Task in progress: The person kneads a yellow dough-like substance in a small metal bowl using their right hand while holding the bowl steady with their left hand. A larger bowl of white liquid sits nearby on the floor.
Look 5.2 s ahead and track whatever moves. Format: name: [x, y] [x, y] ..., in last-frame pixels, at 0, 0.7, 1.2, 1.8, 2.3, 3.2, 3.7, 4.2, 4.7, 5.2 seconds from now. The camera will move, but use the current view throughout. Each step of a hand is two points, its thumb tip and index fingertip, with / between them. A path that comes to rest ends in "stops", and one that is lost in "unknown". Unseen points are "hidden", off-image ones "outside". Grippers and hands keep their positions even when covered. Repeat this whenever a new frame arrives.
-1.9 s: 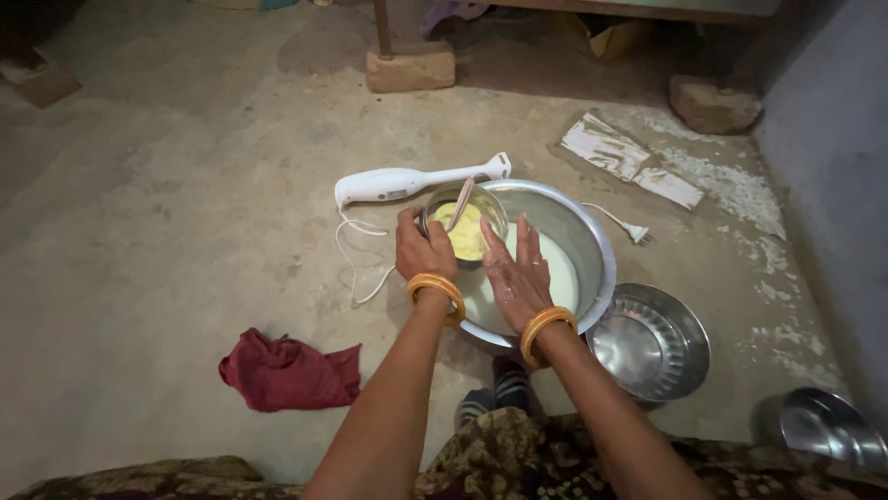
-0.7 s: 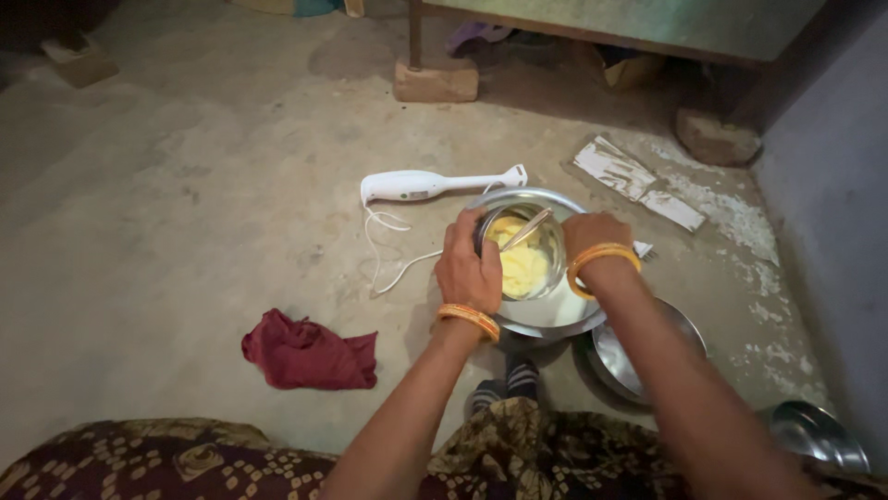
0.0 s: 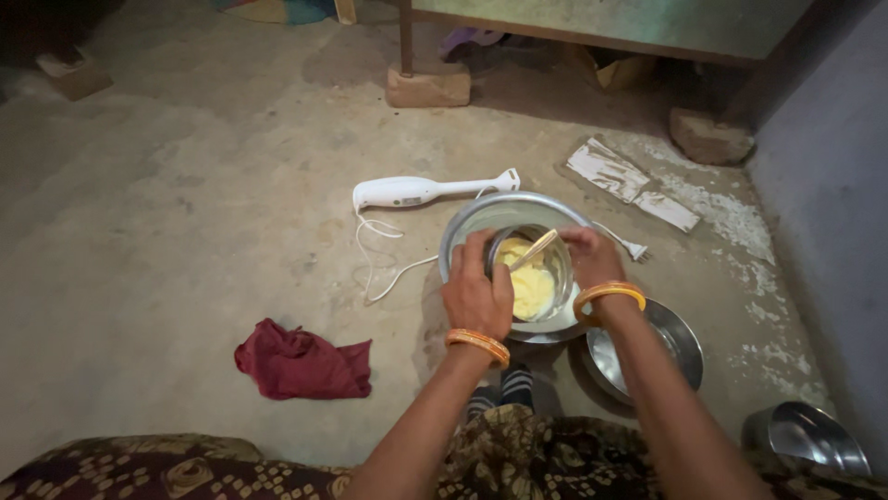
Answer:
small steel bowl of yellow butter with spoon: [529, 272] [486, 224] [467, 217] [474, 223] [475, 224] [470, 227] [468, 221] stops
left hand: [497, 264]/[490, 231] [452, 220]/[441, 202] [433, 225]/[423, 221] [443, 226]/[427, 218] [445, 226]/[427, 216] [439, 227]/[422, 219] [434, 224]/[422, 216] stops
right hand: [561, 243]/[552, 232] [598, 244]/[558, 242] [621, 244]/[571, 236] [641, 247]/[568, 229] [628, 243]/[555, 232] [590, 255]/[559, 246] [586, 260]/[565, 245] [561, 244]/[551, 239] [543, 238]/[523, 228] [520, 236]/[502, 241]

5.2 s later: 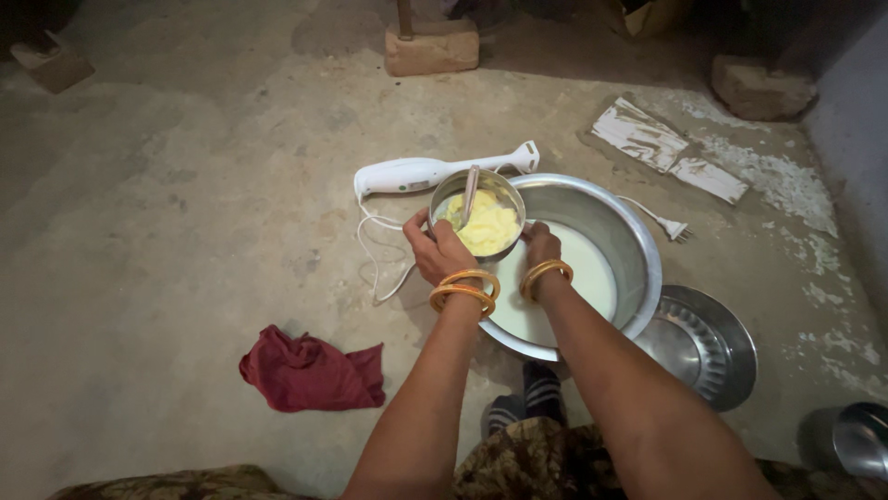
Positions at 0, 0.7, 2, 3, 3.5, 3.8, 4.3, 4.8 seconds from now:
right hand: [537, 224]/[517, 229] [507, 249]/[496, 256] [539, 326]/[551, 334] [585, 246]/[558, 276] [590, 272]/[563, 260] [588, 275]/[564, 258] [587, 258]/[567, 249] [581, 262]/[581, 237]

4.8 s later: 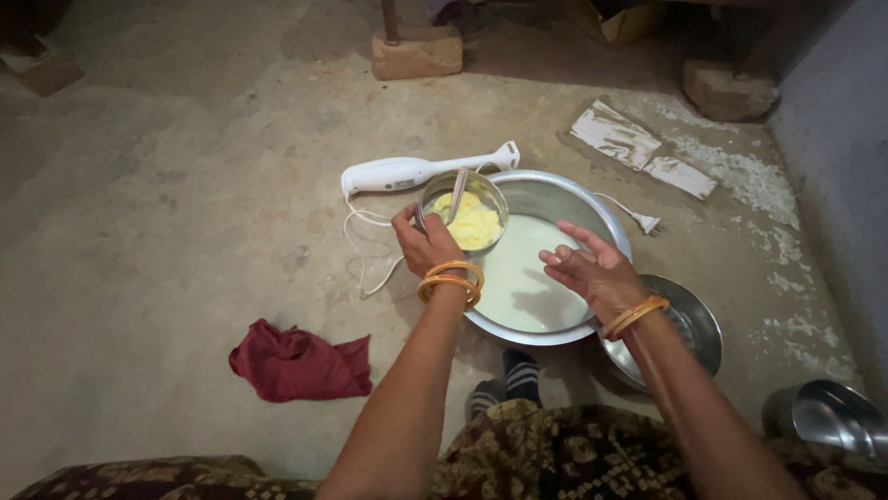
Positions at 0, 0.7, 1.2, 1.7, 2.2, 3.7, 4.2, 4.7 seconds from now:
right hand: [559, 250]/[560, 228] [567, 249]/[551, 234] [580, 246]/[569, 247] [594, 234]/[560, 242] [550, 220]/[514, 208] [597, 242]/[585, 253] [622, 233]/[611, 271] [579, 229]/[560, 243]

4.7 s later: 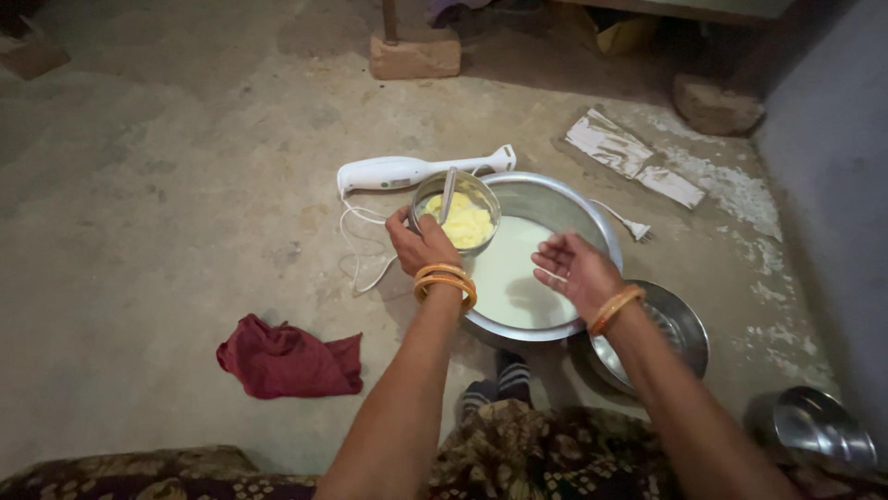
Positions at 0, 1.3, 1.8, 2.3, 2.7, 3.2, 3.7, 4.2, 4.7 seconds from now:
right hand: [573, 233]/[553, 246] [448, 280]/[444, 236] [512, 277]/[515, 249] [553, 280]/[566, 265] [535, 306]/[549, 297] [500, 312]/[506, 306] [478, 303]/[480, 296] [470, 301]/[468, 295] [505, 245]/[489, 271]

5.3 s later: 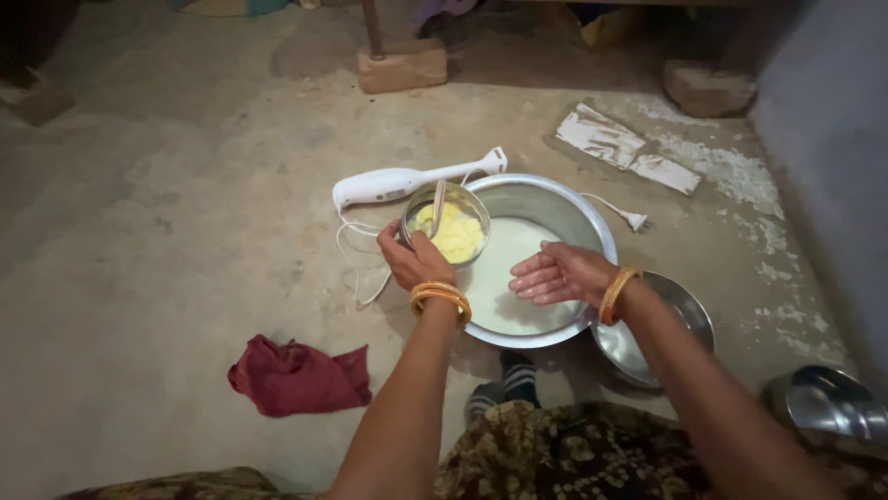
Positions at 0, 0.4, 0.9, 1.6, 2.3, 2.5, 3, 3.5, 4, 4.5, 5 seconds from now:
right hand: [545, 244]/[516, 273] [558, 238]/[530, 252] [562, 205]/[539, 206] [509, 210]/[486, 220] [462, 273]/[456, 281] [471, 293]/[474, 307] [511, 293]/[544, 320] [525, 237]/[526, 292] [546, 235]/[518, 272] [551, 238]/[519, 256] [558, 236]/[539, 232]

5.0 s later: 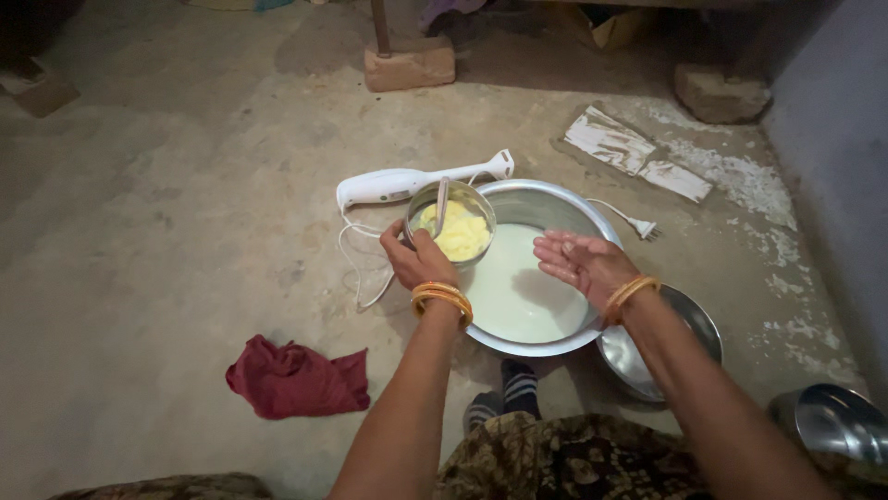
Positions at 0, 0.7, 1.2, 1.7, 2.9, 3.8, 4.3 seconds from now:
left hand: [418, 230]/[400, 223] [420, 231]/[401, 223] [414, 232]/[397, 226] [414, 232]/[396, 226] [410, 237]/[395, 231] [407, 239]/[385, 229] [403, 239]/[390, 233]
right hand: [565, 242]/[546, 236] [565, 238]/[553, 238] [506, 280]/[470, 229] [529, 289]/[514, 267] [522, 328]/[543, 330] [512, 327]/[527, 343] [485, 319]/[511, 346]

